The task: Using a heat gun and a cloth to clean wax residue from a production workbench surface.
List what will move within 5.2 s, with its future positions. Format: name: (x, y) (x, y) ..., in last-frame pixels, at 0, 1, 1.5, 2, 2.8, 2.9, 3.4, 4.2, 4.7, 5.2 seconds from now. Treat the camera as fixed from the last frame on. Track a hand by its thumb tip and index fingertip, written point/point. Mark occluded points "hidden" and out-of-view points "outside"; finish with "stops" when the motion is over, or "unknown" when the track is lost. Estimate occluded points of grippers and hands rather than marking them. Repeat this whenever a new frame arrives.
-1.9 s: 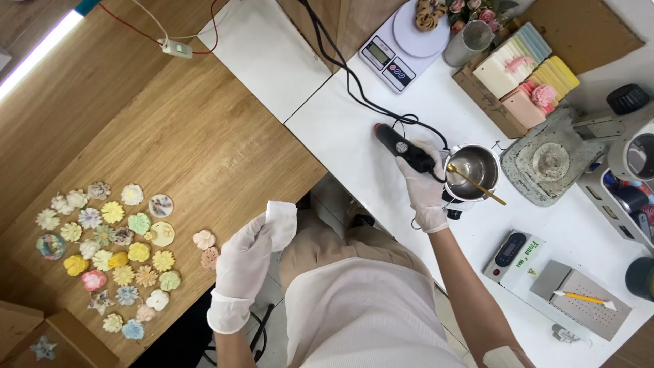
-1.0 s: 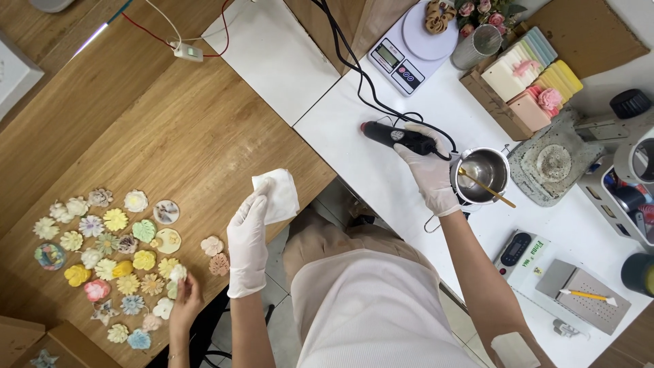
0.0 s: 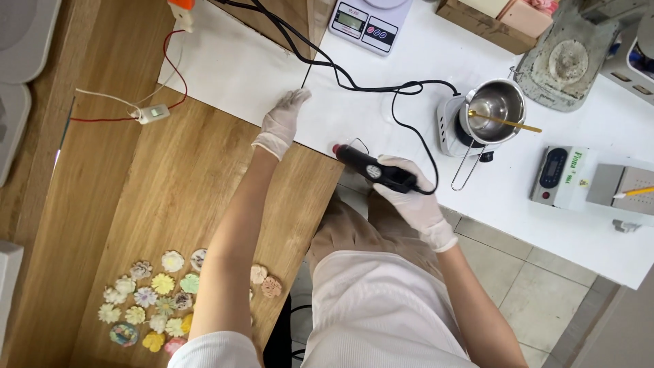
black heat gun with red nozzle: (375, 170) (380, 170) (382, 173) (402, 179) (395, 170) (398, 172) (397, 162) (412, 155) (402, 142) (392, 148)
white wiping cloth: (297, 99) (247, 96) (243, 74) (274, 69) (313, 132) (321, 141) (343, 137) (347, 151) (345, 81) (325, 96)
left hand: (288, 108)/(304, 91) (225, 103)/(244, 81) (255, 111)/(259, 101) (258, 87)/(280, 61) (298, 142)/(328, 129) (310, 156)/(328, 141) (333, 148)/(352, 136) (332, 160)/(357, 154) (336, 102)/(353, 90) (318, 112)/(334, 97)
right hand: (376, 189)/(383, 165) (381, 189)/(390, 168) (383, 191)/(392, 172) (403, 201)/(416, 180) (395, 192)/(408, 171) (396, 194)/(409, 170) (398, 184)/(411, 162) (407, 175)/(425, 155) (392, 165)/(410, 142) (386, 167)/(398, 144)

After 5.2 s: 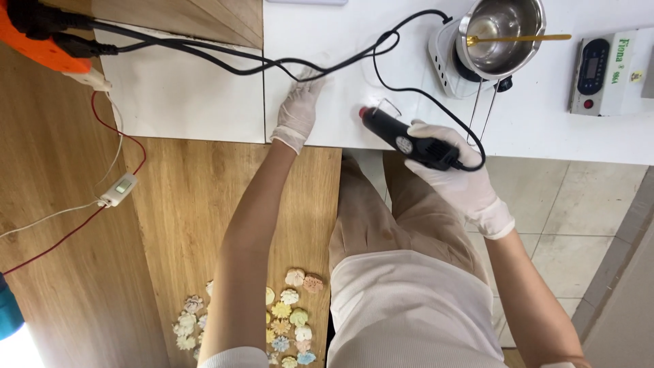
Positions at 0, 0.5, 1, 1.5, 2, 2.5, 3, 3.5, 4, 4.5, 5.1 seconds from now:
black heat gun with red nozzle: (409, 141) (448, 148) (441, 152) (419, 162) (414, 184) (408, 172) (433, 180) (462, 168) (468, 155) (457, 144) (505, 175)
white wiping cloth: (310, 74) (344, 134) (359, 146) (331, 146) (368, 195) (380, 210) (439, 182) hidden hidden hidden hidden
steel melting pot with gold spoon: (501, 35) (501, 35) (501, 35) (501, 35) (501, 35) (501, 35) (501, 35) (501, 35) (501, 35) (470, 89) (409, 109)
small white electric hot plate: (458, 61) (458, 61) (458, 61) (458, 61) (458, 61) (458, 61) (458, 61) (458, 61) (458, 61) (453, 99) (404, 121)
left hand: (309, 96)/(320, 70) (338, 147)/(359, 133) (346, 156)/(365, 139) (313, 160)/(339, 143) (363, 205)/(376, 196) (376, 199)/(379, 205) (441, 170)/(438, 162) (443, 123)/(443, 115) (445, 113)/(448, 112) (426, 117)/(430, 115) (372, 131)/(380, 127)
right hand: (408, 166)/(415, 135) (450, 174)/(454, 143) (444, 177)/(449, 148) (420, 190)/(422, 164) (420, 208)/(418, 182) (415, 193)/(414, 162) (442, 190)/(427, 163) (475, 179)/(459, 155) (483, 167)/(472, 140) (473, 158)/(464, 130) (510, 115)/(450, 120)

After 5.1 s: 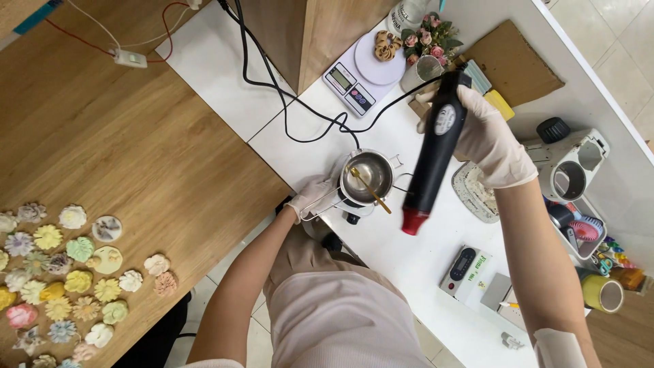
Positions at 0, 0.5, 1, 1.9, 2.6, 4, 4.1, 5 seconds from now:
black heat gun with red nozzle: (436, 148) (470, 145) (458, 148) (467, 144) (454, 137) (409, 163) (406, 153) (378, 114)
white wiping cloth: hidden hidden hidden outside (241, 145) (250, 201) (247, 200) (302, 109)
steel melting pot with gold spoon: (367, 178) (316, 145) (303, 129) (303, 129) (303, 129) (285, 158) (283, 159) (288, 167)
small white electric hot plate: (355, 193) (310, 168) (292, 152) (292, 152) (292, 152) (267, 166) (264, 167) (268, 164)
left hand: (332, 178)/(338, 181) (294, 154)/(290, 152) (250, 133)/(257, 134) outside (237, 108)/(227, 123) (253, 177)/(256, 180) (250, 174)/(252, 177) (313, 101)/(288, 79)
right hand: (461, 86)/(428, 98) (457, 98)/(441, 111) (441, 112)/(428, 115) (456, 117)/(449, 112) (442, 112)/(428, 110) (396, 122)/(387, 131) (411, 109)/(397, 118) (412, 99)/(403, 98)

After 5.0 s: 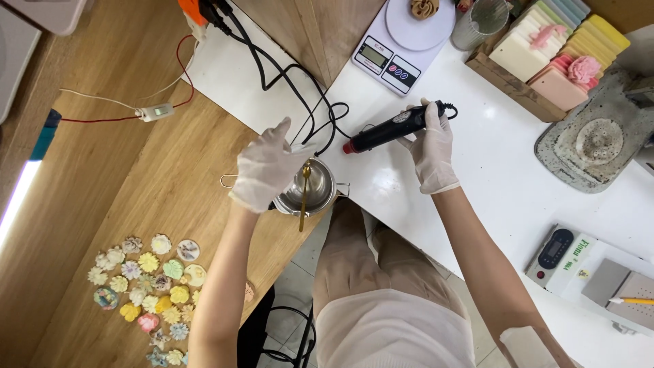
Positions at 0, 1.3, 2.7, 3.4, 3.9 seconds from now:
black heat gun with red nozzle: (394, 128) (325, 137) (286, 116) (346, 111) (414, 113)
white wiping cloth: (304, 152) hidden (270, 149) (297, 139) (295, 136)
left hand: (310, 145)/(285, 121) (314, 146)/(312, 120) (253, 115)/(254, 115) (301, 102)/(304, 111) (317, 117)/(313, 114)
right hand: (433, 104)/(423, 101) (313, 149)/(314, 118) (341, 137)/(334, 138) (351, 118)/(349, 122) (409, 104)/(410, 107)

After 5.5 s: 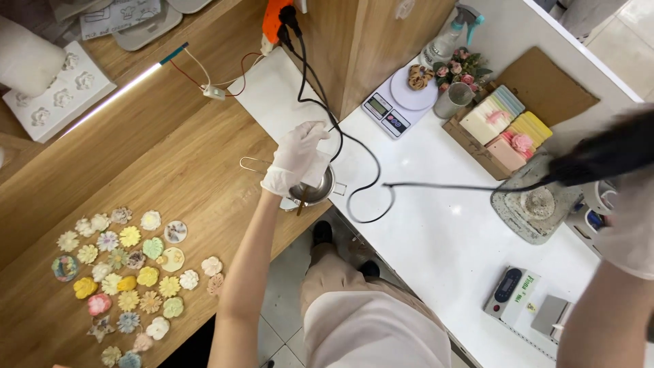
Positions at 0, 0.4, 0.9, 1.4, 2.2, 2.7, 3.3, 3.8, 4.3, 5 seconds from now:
black heat gun with red nozzle: (608, 151) (485, 182) (490, 208) (490, 244) (454, 252) (484, 167) (503, 135) (494, 163) (481, 159) (475, 139)
white wiping cloth: (316, 169) (346, 189) (400, 225) (478, 278) (411, 228) hidden hidden (410, 226) (400, 263) (307, 226)
left hand: (320, 131)/(323, 127) (425, 217)/(414, 182) (475, 295)/(449, 227) (498, 244)/(516, 224) (425, 210)/(427, 190) (329, 232)/(336, 206) (375, 231)/(388, 213) (399, 209)/(399, 202) (391, 260)/(385, 244) (301, 210)/(308, 215)
right hand: (628, 138)/(598, 136) (506, 171)/(475, 175) (518, 201)/(478, 200) (495, 261)/(472, 263) (462, 236)/(449, 224) (465, 164)/(491, 150) (482, 135)/(495, 127) (484, 164)/(497, 154) (466, 165)/(480, 154) (468, 138)/(480, 130)

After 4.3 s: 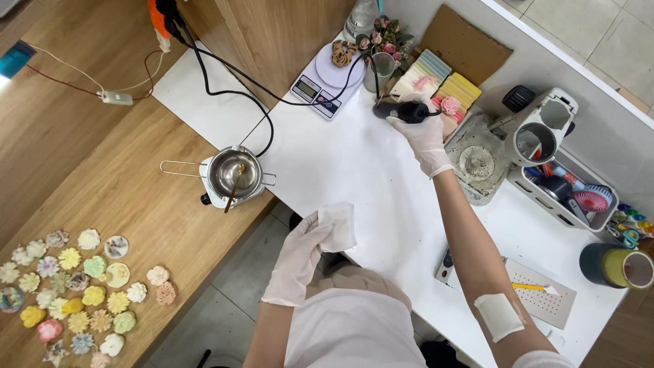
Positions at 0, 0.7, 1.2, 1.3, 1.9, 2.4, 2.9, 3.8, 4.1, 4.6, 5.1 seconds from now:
black heat gun with red nozzle: (403, 110) (395, 89) (379, 84) (379, 84) (380, 77) (395, 84) (414, 80) (404, 82) (403, 78) (409, 89) (408, 89)
white wiping cloth: (336, 227) (237, 204) (170, 157) (163, 158) (155, 168) (130, 186) (306, 129) (343, 87) (370, 76) (364, 96) (359, 98)
steel melting pot with gold spoon: (235, 175) (235, 175) (244, 164) (234, 163) (224, 163) (217, 156) stops
left hand: (324, 225)/(322, 211) (228, 189)/(239, 193) (155, 144)/(175, 156) (146, 145)/(168, 155) (138, 155)/(158, 165) (99, 169)/(103, 176) (299, 128)/(293, 112) (333, 90)/(335, 85) (352, 87)/(364, 74) (358, 106)/(367, 97) (354, 110)/(362, 97)
right hand: (390, 118)/(402, 104) (387, 90)/(399, 79) (375, 81)/(385, 72) (375, 81)/(385, 72) (375, 75)/(390, 65) (390, 87)/(401, 74) (404, 85)/(419, 77) (393, 87)/(408, 79) (391, 87)/(407, 75) (397, 97)/(413, 85) (397, 96)/(413, 86)

